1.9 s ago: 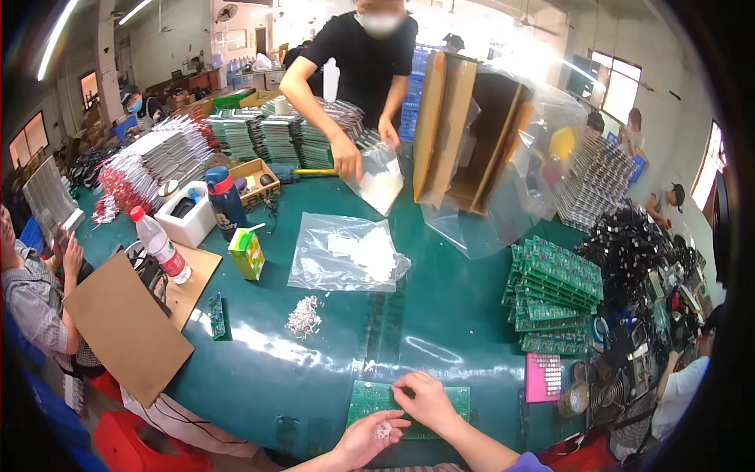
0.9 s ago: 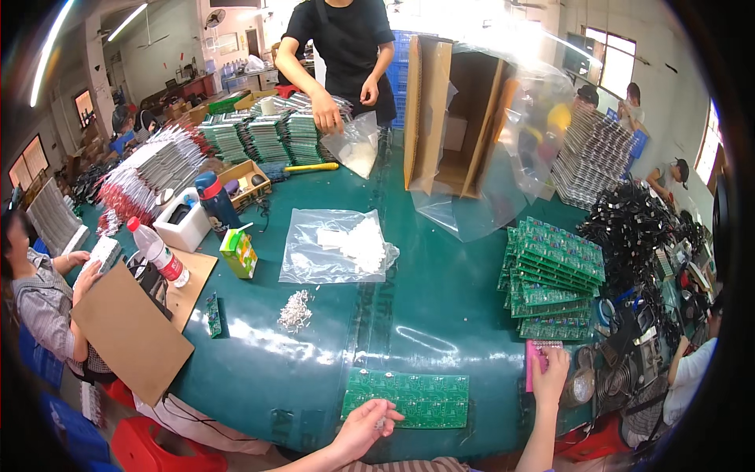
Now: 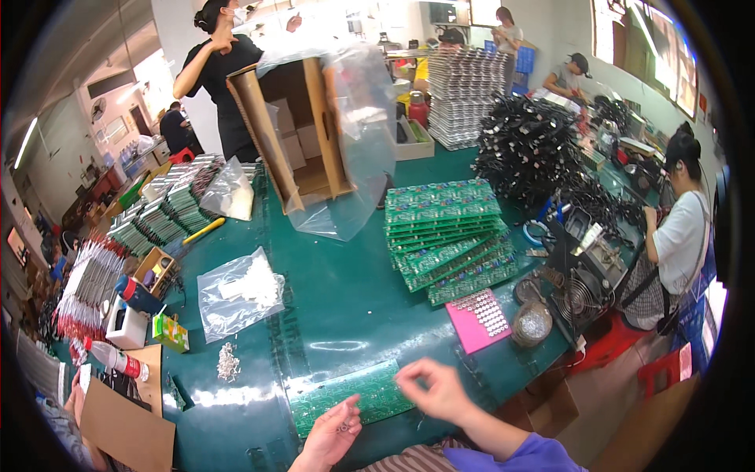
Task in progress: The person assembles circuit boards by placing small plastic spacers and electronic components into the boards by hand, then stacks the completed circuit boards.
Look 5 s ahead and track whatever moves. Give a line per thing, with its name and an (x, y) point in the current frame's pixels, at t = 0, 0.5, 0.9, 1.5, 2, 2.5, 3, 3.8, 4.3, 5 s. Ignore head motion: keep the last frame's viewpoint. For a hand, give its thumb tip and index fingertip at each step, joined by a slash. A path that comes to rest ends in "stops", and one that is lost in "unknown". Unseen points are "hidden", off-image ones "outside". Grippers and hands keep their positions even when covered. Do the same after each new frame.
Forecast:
handful of white plastic spacers: (344, 427) hidden hidden hidden hidden (348, 428) (348, 429) (348, 429) (341, 429) (356, 412)
small metal component with leads: (399, 376) (365, 406) (367, 410) (402, 413) (430, 414) (341, 372) stops
left hand: (342, 406)/(358, 401) (349, 406)/(361, 401) (359, 413)/(370, 404) outside (294, 450)/(300, 471) (363, 415)/(374, 415) (363, 417)/(371, 416) (365, 420)/(370, 419) (356, 426)/(364, 422) (369, 404)/(377, 400)
right hand: (402, 384)/(401, 379) (373, 411)/(371, 404) (377, 415)/(374, 409) (507, 439)/(501, 438) (442, 412)/(440, 409) (352, 371)/(350, 367) (352, 368)/(350, 365) (352, 374)/(350, 370) (395, 346)/(390, 343) (411, 371)/(412, 367)

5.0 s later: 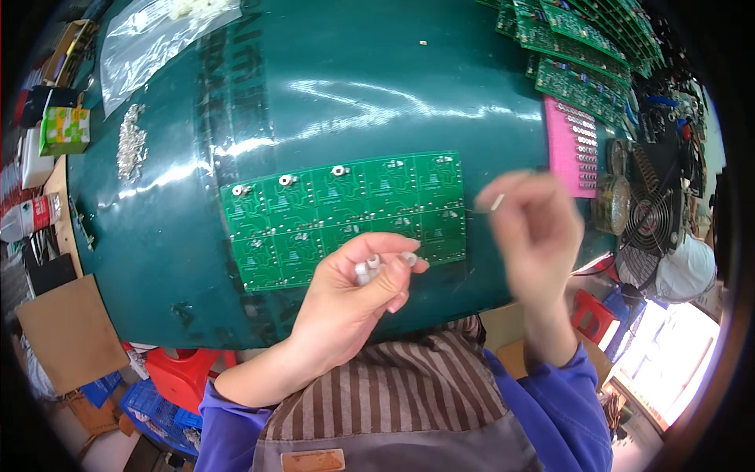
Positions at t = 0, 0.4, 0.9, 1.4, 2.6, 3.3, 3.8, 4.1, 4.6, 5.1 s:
handful of white plastic spacers: (368, 269) (352, 274) (357, 282) (377, 285) (374, 291) (393, 271) (383, 273) (384, 270) (399, 287) (392, 286)
small metal component with leads: (494, 203) (415, 262) (416, 265) (397, 160) stops
small metal component with leads: hidden hidden hidden hidden hidden (579, 130) (443, 262) (442, 227) (448, 154) (445, 159)
left hand: (400, 259)/(413, 245) (383, 269)/(397, 247) (402, 276)/(411, 236) (371, 248)/(401, 229) (371, 256)/(394, 257) (424, 261)/(435, 251) (416, 265)/(427, 246) (419, 264)/(426, 226) (398, 250)/(425, 239) (393, 247)/(424, 238)
right hand: (497, 207)/(503, 199) (422, 266)/(424, 254) (425, 273)/(429, 264) (412, 156)/(415, 151) (456, 158)/(456, 149) (576, 134)/(583, 130) (448, 272)/(452, 255) (453, 236)/(457, 227) (463, 156)/(462, 149) (460, 162)/(464, 157)

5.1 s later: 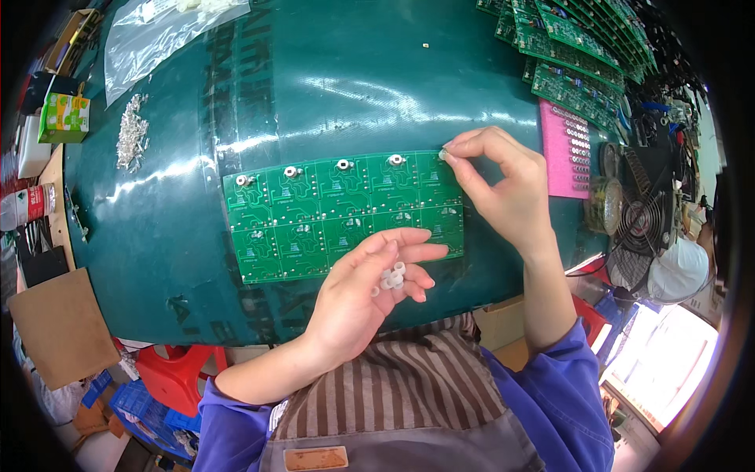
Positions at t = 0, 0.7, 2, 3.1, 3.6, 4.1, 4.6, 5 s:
handful of white plastic spacers: (392, 278) (396, 281) (395, 276) (386, 292) (384, 300) (389, 300) (392, 290) (387, 293)
small metal component with leads: hidden hidden (457, 268) (451, 205) (447, 207) stops
left hand: (393, 240)/(423, 232) (398, 244)/(419, 244) (430, 268)/(433, 255) (414, 279)/(435, 268) (417, 279)/(436, 288) (421, 281)/(437, 300) (421, 280)/(439, 275) (420, 288)/(431, 273)
right hand: (458, 158)/(462, 153) (454, 162)/(459, 159) (460, 275)/(465, 262) (468, 204)/(470, 198) (464, 206)/(465, 199) (467, 206)/(466, 202) (464, 209)/(466, 206) (548, 174)/(554, 167)

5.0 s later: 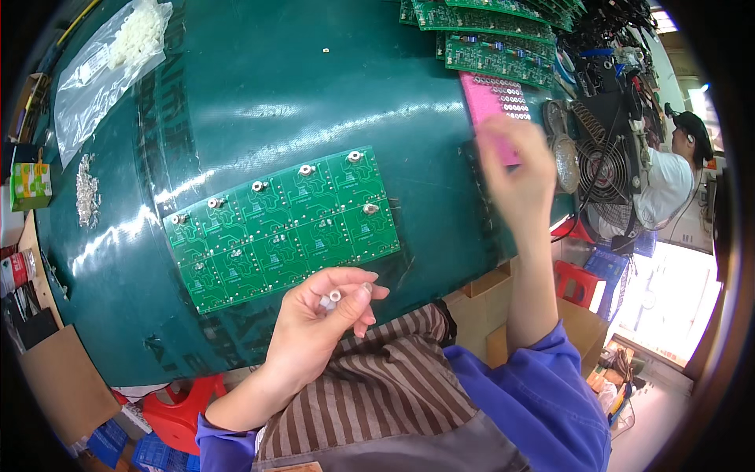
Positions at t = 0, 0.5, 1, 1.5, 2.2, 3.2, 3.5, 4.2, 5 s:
handful of white plastic spacers: (330, 300) (344, 296) (327, 292) (315, 297) (336, 326) (317, 305) (311, 310) (322, 307) (294, 310)
small metal component with leads: hidden (507, 111) (392, 273) (355, 271) (327, 210) (325, 217) stops
small metal component with leads: hidden hidden hidden hidden hidden hidden hidden (515, 117) (347, 292)
left hand: (361, 289)/(372, 273) (382, 290)/(390, 273) (363, 286)/(372, 258) (344, 283)/(351, 247) (331, 277)/(365, 287) (335, 280)/(363, 288) (341, 289)/(359, 278) (359, 300)/(368, 283) (326, 303)/(335, 283)
right hand: (480, 146)/(485, 137) (508, 116)/(512, 113) (405, 270)/(407, 254) (367, 264)/(368, 256) (343, 205)/(340, 199) (342, 213)/(345, 211) (338, 228)/(338, 222) (520, 122)/(525, 117) (356, 295)/(356, 280)

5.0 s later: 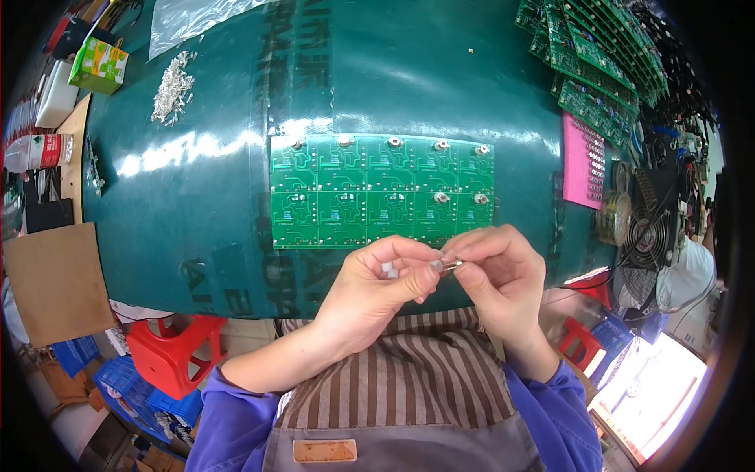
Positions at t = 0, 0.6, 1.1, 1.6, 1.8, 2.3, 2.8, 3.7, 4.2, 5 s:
handful of white plastic spacers: (389, 270) (379, 279) (375, 305) (370, 297) hidden hidden hidden (369, 298) (381, 293) (347, 286)
small metal component with leads: (454, 264) (427, 259) (395, 190) (393, 195) stops
small metal component with leads: hidden hidden hidden hidden hidden hidden hidden hidden (598, 178) (390, 270)
left hand: (428, 270)/(436, 255) (420, 273)/(426, 241) (380, 269)/(407, 266) (369, 263)/(399, 259) (379, 272)/(408, 268) (383, 271)/(408, 269) (383, 272)/(400, 275) (404, 288)/(417, 269) (419, 284)/(433, 267) (383, 274)/(393, 242)
right hand: (457, 270)/(463, 255) (439, 264)/(439, 256) (411, 187)/(415, 182) (407, 194)/(412, 192) (409, 191)/(413, 189) (409, 190)/(412, 188) (408, 192)/(414, 193) (591, 181)/(596, 179) (600, 180)/(604, 180) (407, 266)/(408, 259)

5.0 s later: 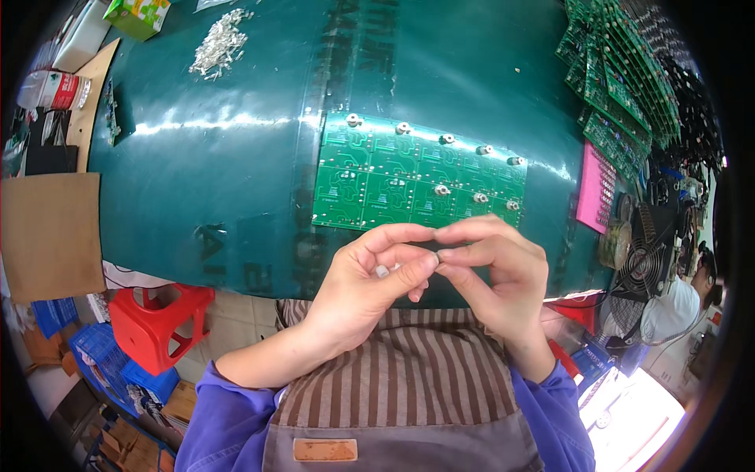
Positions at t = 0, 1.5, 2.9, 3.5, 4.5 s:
small metal component with leads: (438, 256) (392, 176) (394, 181) (394, 181) hidden
small metal component with leads: hidden hidden (538, 222) (436, 266) (356, 164)
left hand: (425, 261)/(432, 232) (383, 249)/(409, 249) (429, 275)/(435, 262) (410, 265)/(413, 250) (405, 303)/(402, 285)
right hand: (446, 257)/(451, 249) (408, 179)/(413, 179) (536, 224)/(546, 227) (438, 272)/(447, 262) (365, 161)/(364, 153)

